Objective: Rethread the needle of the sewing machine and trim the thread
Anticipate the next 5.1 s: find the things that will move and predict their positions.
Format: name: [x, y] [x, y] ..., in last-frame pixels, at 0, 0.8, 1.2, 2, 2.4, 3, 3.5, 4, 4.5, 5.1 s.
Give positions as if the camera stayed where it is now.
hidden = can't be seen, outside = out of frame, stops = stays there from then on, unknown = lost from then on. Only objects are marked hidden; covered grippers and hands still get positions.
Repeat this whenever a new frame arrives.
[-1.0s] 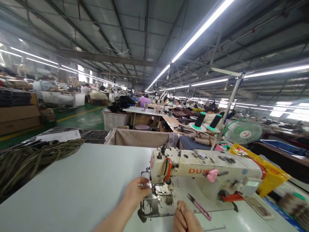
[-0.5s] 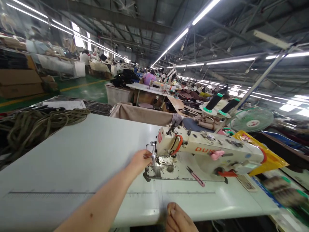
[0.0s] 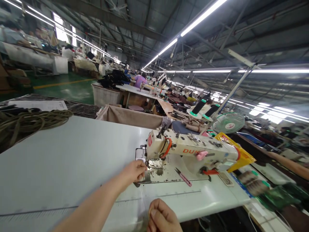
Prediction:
pink thread snips: [183, 177] [180, 178] [186, 179] [182, 161] [184, 155] [185, 151] [184, 166] [189, 169] hidden hidden
thin dark sewing thread: [147, 187] [148, 171] [149, 169] stops

